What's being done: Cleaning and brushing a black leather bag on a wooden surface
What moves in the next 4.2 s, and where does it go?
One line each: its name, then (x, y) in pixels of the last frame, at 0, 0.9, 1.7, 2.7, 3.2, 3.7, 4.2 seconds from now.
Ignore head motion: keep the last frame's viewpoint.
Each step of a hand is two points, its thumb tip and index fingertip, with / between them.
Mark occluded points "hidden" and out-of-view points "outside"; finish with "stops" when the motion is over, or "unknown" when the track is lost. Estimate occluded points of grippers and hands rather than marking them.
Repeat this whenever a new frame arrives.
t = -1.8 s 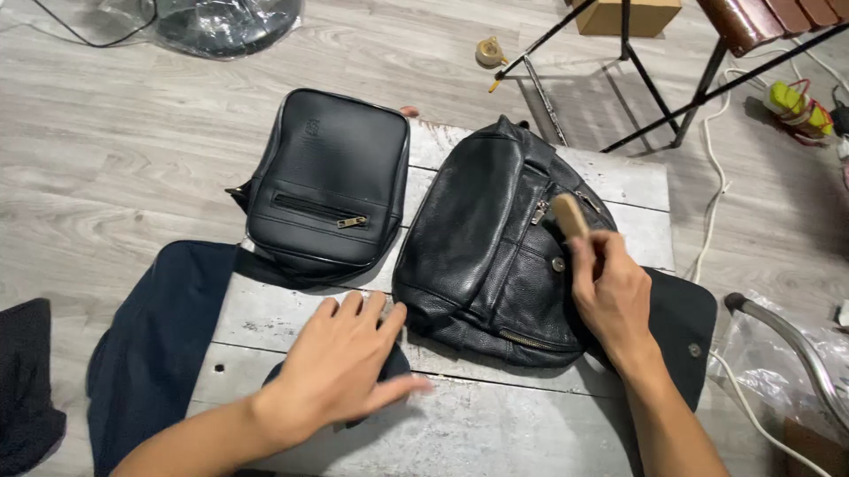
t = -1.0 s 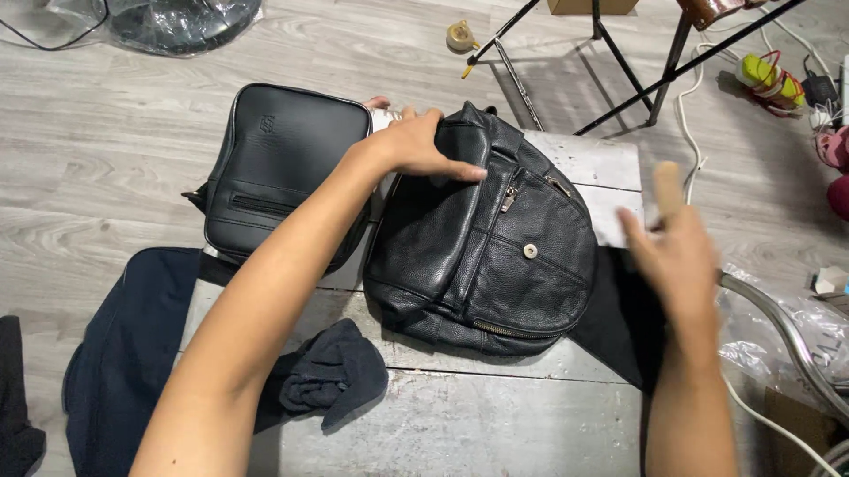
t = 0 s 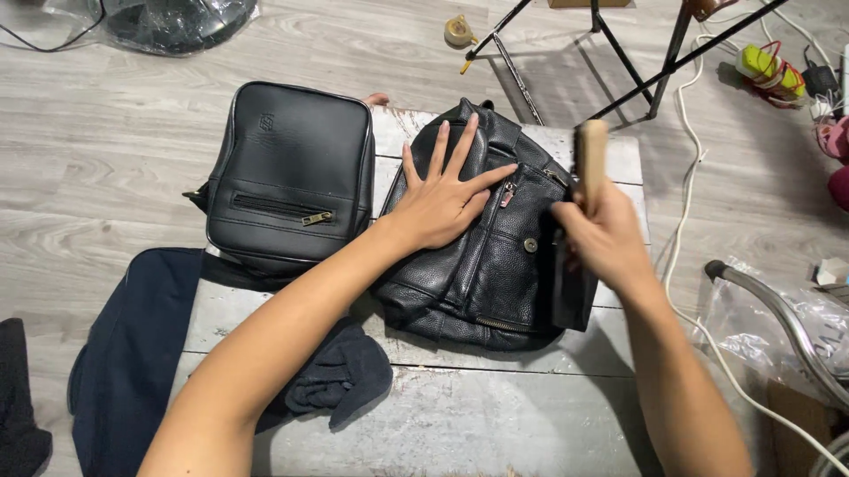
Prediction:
black pebbled leather backpack: (478, 232) (481, 230) (474, 229) (422, 230) stops
small wooden brush: (590, 162) (493, 200) (604, 182) (505, 234) (511, 252) (583, 185) (584, 189)
left hand: (483, 193)/(510, 169) (479, 199)/(505, 169) (492, 151)/(422, 115) (443, 227)/(440, 161) (442, 255)/(453, 223) (441, 261)/(458, 252) (453, 263)/(458, 228)
right hand: (557, 208)/(571, 207) (507, 229)/(511, 208) (550, 211)/(582, 205) (473, 296)/(483, 200) (477, 268)/(492, 240) (525, 216)/(536, 196) (527, 212)/(545, 193)

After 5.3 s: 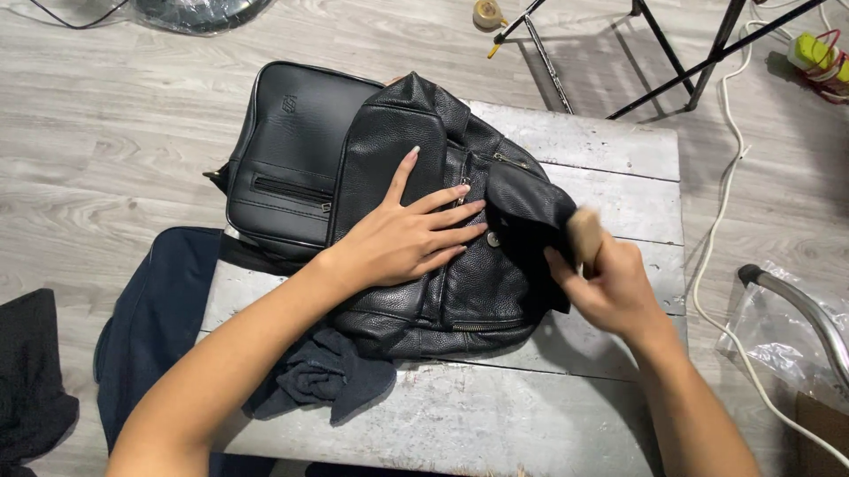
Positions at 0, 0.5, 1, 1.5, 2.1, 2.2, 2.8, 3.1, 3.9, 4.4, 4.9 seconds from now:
small wooden brush: (585, 238) (480, 310) (483, 309) (479, 301) (588, 213) (570, 200) (503, 218) (496, 217) (507, 229) (510, 219) (543, 207)
left hand: (462, 246)/(484, 228) (459, 240)/(486, 219) (457, 250)/(487, 222) (454, 252)/(484, 223) (450, 252)/(488, 235) (450, 252)/(488, 236) (457, 240)/(471, 210) stops
right hand: (546, 260)/(579, 267) (511, 292)/(518, 290) (514, 304)/(524, 294) (502, 294)/(516, 291) (557, 228)/(583, 231) (556, 217)/(574, 201) (512, 230)/(496, 199) (507, 236)/(485, 209) (521, 249)/(502, 218) (533, 242)/(508, 211) (558, 235)/(541, 201)

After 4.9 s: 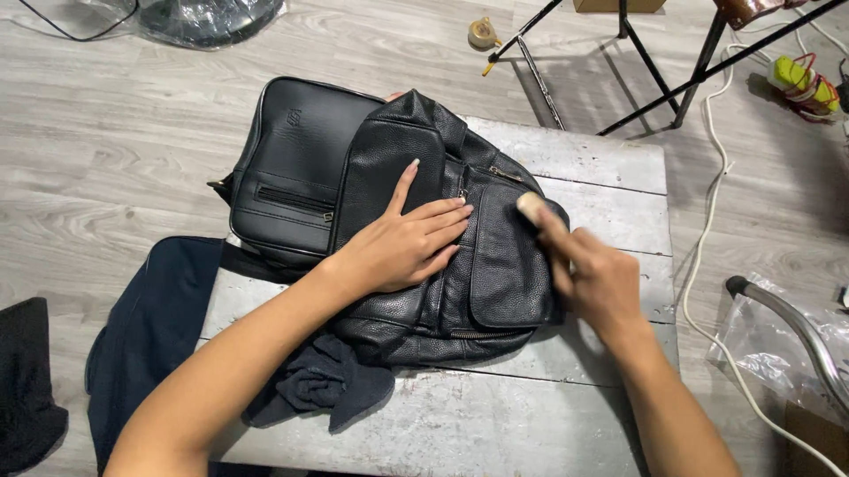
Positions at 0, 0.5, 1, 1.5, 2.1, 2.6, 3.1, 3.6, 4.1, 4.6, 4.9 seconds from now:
small wooden brush: (540, 217) (527, 228) (528, 227) (539, 215) (501, 250) (503, 257) (517, 240) (543, 222) (546, 227) (502, 274) (546, 226)
left hand: (457, 246)/(469, 219) (439, 266)/(437, 260) (456, 239)/(432, 242) (458, 239)/(441, 240) (459, 237)/(442, 239) (459, 235)/(440, 236) (460, 236)/(440, 237) (463, 244)/(444, 242) (471, 268)/(486, 244) (467, 262)/(485, 238) (468, 261)/(485, 240)
right hand: (554, 245)/(537, 212) (535, 249)/(522, 223) (537, 248)/(525, 223) (548, 234)/(541, 212) (518, 266)/(502, 244) (519, 273)/(505, 253) (538, 261)/(523, 237) (555, 247)/(546, 226) (561, 248)/(551, 223) (531, 291)/(513, 274) (558, 248)/(549, 225)

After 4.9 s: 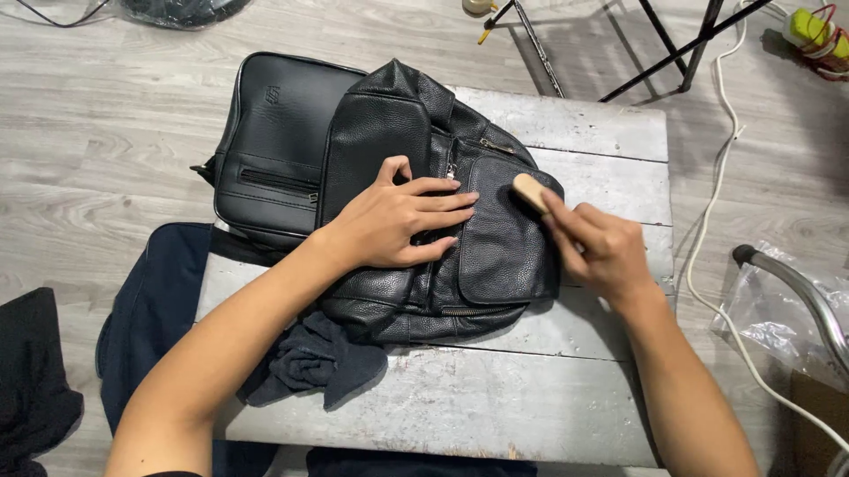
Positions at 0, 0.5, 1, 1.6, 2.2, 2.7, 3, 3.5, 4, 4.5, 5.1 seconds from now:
small wooden brush: (537, 199) (517, 218) (511, 222) (496, 237) (538, 198) (503, 229) (539, 196) (518, 210) (498, 243) (526, 236) (536, 230)
right hand: (551, 222)/(540, 197) (539, 241)/(524, 216) (528, 243)/(517, 219) (519, 258)/(503, 235) (549, 220)/(540, 196) (525, 251)/(509, 228) (553, 219)/(542, 192) (533, 227)/(518, 206) (524, 266)/(507, 251) (547, 251)/(531, 233) (555, 254)/(539, 244)

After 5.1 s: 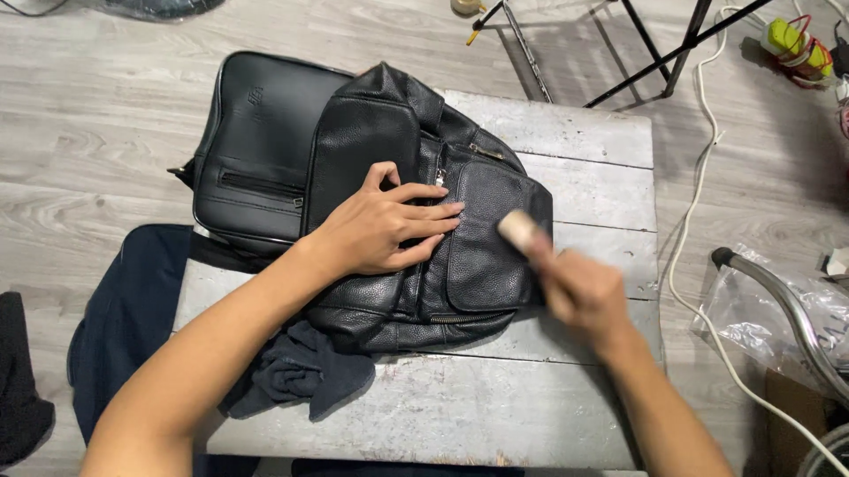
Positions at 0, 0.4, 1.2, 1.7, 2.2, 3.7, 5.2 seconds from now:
small wooden brush: (527, 237) (531, 236) (505, 249) (463, 303) (503, 283) (547, 264) (534, 192)
right hand: (545, 262)/(530, 252) (554, 260)/(535, 236) (536, 279)/(512, 255) (499, 322)/(468, 301) (537, 301)/(513, 278) (558, 288)/(554, 256) (544, 216)/(539, 186)

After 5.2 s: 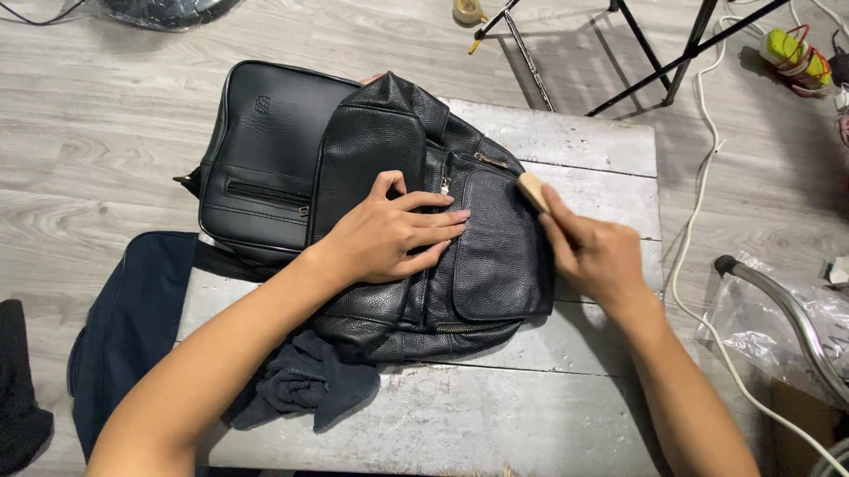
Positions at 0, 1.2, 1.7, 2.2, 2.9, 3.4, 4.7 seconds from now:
small wooden brush: (539, 197) (486, 227) (492, 280) (505, 301) (531, 308) (547, 257) (507, 188)
right hand: (549, 221)/(544, 192) (514, 245)/(494, 220) (524, 294)/(500, 274) (535, 315)/(512, 292) (557, 322)/(535, 297) (566, 276)/(551, 253) (516, 212)/(507, 181)

